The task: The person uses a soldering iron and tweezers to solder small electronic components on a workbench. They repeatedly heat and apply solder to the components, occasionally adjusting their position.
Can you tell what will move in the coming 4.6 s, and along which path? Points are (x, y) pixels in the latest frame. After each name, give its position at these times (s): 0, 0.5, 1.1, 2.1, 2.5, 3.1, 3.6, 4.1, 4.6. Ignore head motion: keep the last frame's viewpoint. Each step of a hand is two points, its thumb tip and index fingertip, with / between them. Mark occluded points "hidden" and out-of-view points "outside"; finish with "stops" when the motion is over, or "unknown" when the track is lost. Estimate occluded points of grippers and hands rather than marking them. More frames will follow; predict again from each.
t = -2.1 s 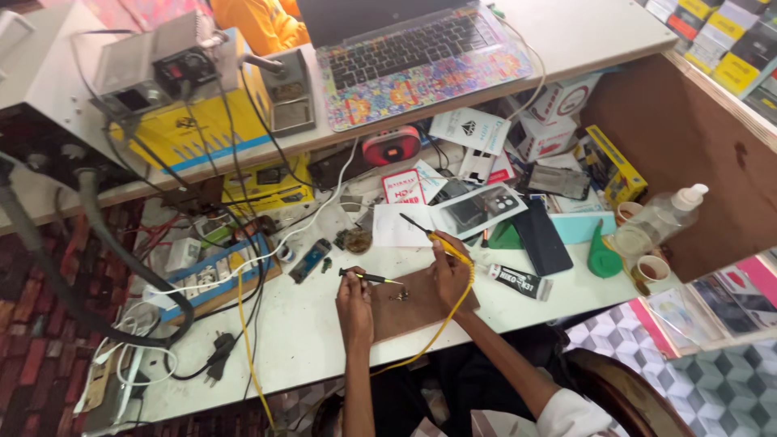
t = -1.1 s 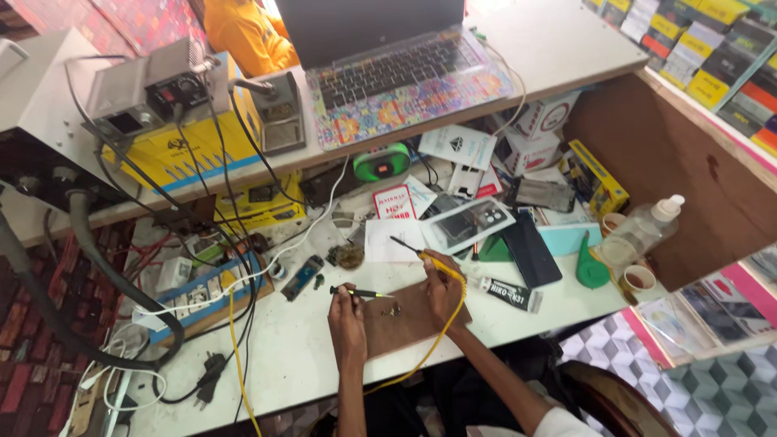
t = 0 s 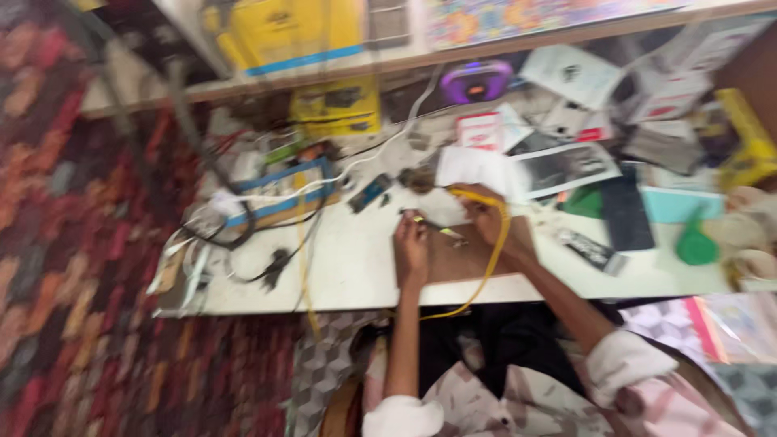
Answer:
yellow soldering iron: (461, 194) (461, 191) (538, 228) (557, 225) (545, 238) (534, 238) (533, 234) stops
right hand: (461, 198)/(454, 188) (457, 196)/(454, 185) (557, 226)/(534, 223) (589, 215)/(568, 224) (567, 216)/(552, 231) (559, 218)/(537, 232) (560, 210)/(541, 226) stops

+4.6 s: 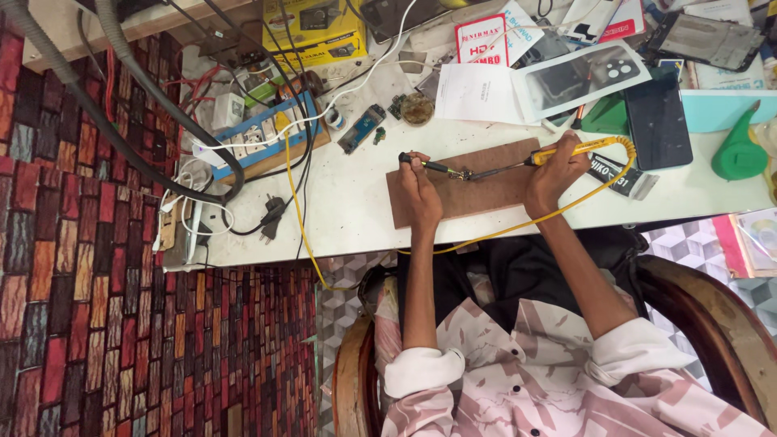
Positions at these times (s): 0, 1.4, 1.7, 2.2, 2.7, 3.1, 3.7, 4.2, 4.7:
yellow soldering iron: (544, 157) (546, 160) (544, 158) (542, 147) (483, 100) (471, 107) (478, 99) (554, 141) (546, 155)
black and yellow precision screwdriver: (433, 166) (437, 168) (437, 168) (430, 166) (420, 162) (411, 161) (405, 161) (418, 162) (429, 166)
left hand: (415, 158)/(426, 162) (418, 160)/(430, 163) (417, 159)/(429, 163) (412, 159)/(424, 161) (393, 154)/(410, 154) (385, 157)/(400, 156) (377, 158)/(393, 155) (393, 159)/(409, 159) (410, 163)/(423, 163)
right hand: (574, 126)/(552, 147) (577, 129)/(555, 149) (579, 129)/(554, 151) (575, 122)/(546, 142) (488, 85)/(480, 94) (467, 101)/(466, 98) (473, 95)/(473, 88) (582, 126)/(561, 140) (574, 134)/(556, 149)

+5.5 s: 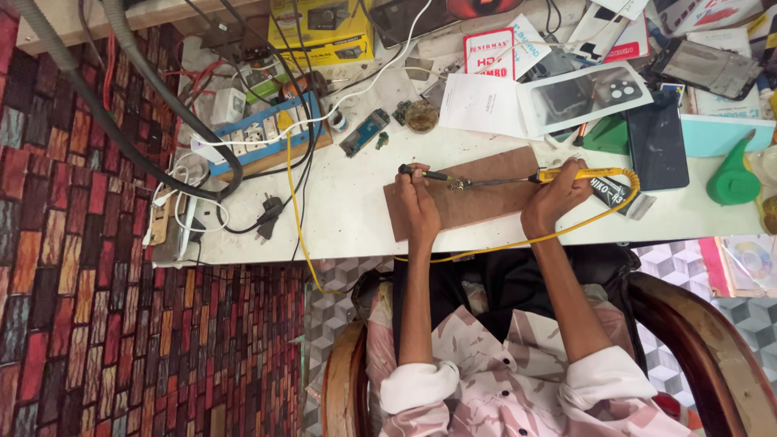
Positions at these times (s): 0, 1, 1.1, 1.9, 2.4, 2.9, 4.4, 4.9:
yellow soldering iron: (549, 176) (545, 168) (545, 166) (545, 173) (532, 169) (532, 148) (545, 173) (548, 170)
black and yellow precision screwdriver: (432, 176) (436, 173) (435, 174) (428, 173) (420, 164) (424, 164) (433, 172) (438, 170)
left hand: (417, 172)/(426, 171) (421, 168)/(430, 169) (419, 169)/(428, 169) (410, 165)/(423, 167) (396, 157)/(410, 157) (402, 157)/(417, 159) (415, 167)/(427, 167) (422, 164)/(433, 166)
right hand: (573, 160)/(562, 179) (571, 148)/(557, 166) (569, 148)/(555, 167) (570, 156)/(555, 169) (559, 143)/(542, 158) (559, 123)/(541, 138) (575, 147)/(558, 158) (579, 144)/(558, 159)

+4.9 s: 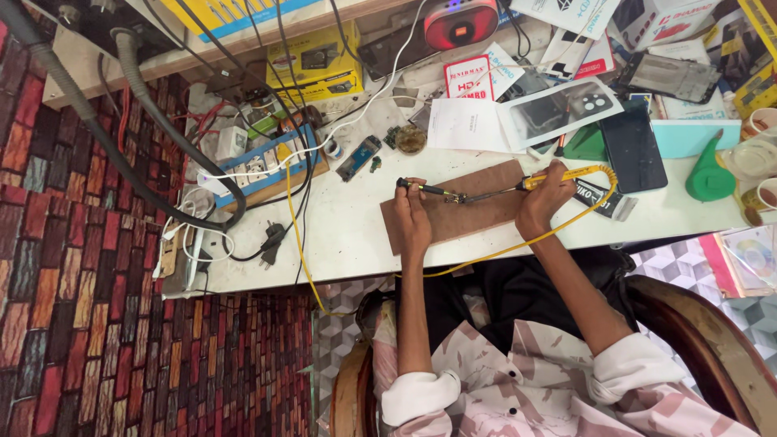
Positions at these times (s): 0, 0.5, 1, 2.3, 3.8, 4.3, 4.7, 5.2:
yellow soldering iron: (534, 182) (533, 183) (547, 164) (471, 133) (535, 175) (541, 174) (550, 168) (551, 172)
right hand: (560, 156)/(543, 172) (559, 158)/(542, 174) (581, 137)/(559, 156) (472, 126)/(467, 126) (563, 175)/(543, 174) (573, 172)/(542, 166) (581, 171)/(550, 158) (584, 174)/(553, 162)

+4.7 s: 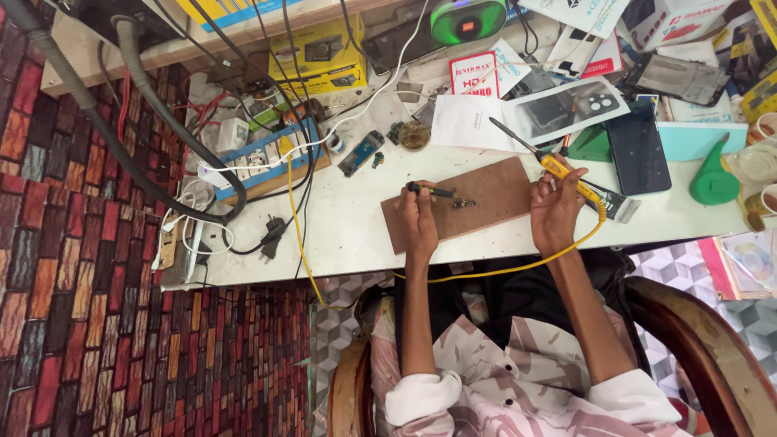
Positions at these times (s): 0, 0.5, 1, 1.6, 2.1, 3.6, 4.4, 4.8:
yellow soldering iron: (554, 166) (554, 171) (560, 175) (533, 149) (527, 157) stops
black and yellow precision screwdriver: (438, 192) (441, 193) (435, 196) (428, 192) (412, 192) (419, 183) stops
tiny circuit board: (463, 203) (463, 202) (458, 200) (450, 197) stops
left hand: (425, 187)/(434, 188) (427, 187)/(437, 188) (422, 188)/(433, 191) (411, 187)/(422, 188) (392, 185)/(406, 186) (400, 177)/(414, 179) (404, 175)/(417, 177) (407, 174)/(417, 176)
right hand: (585, 170)/(554, 156) (588, 173)/(557, 161) (598, 173)/(562, 170) (574, 119)/(544, 143) (565, 125)/(537, 149) (558, 128)/(531, 159) (552, 121)/(527, 153) (548, 123)/(520, 153)

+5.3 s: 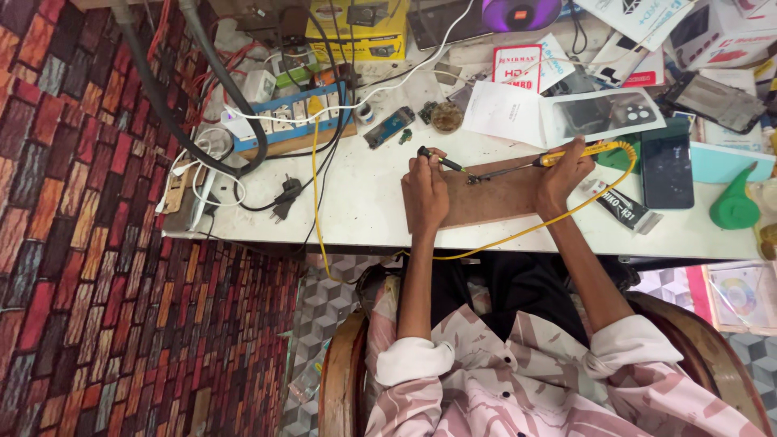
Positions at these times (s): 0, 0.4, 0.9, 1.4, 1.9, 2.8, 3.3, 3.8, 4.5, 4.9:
yellow soldering iron: (552, 159) (552, 158) (552, 158) (536, 151) (511, 150) (517, 143) stops
right hand: (589, 125)/(558, 147) (589, 125)/(555, 149) (585, 126)/(551, 151) (552, 119)/(534, 145) (493, 153)/(505, 155) (493, 159)/(503, 156) (498, 161)/(500, 152) (508, 155)/(503, 154) (506, 151)/(492, 127) (505, 152)/(496, 113)

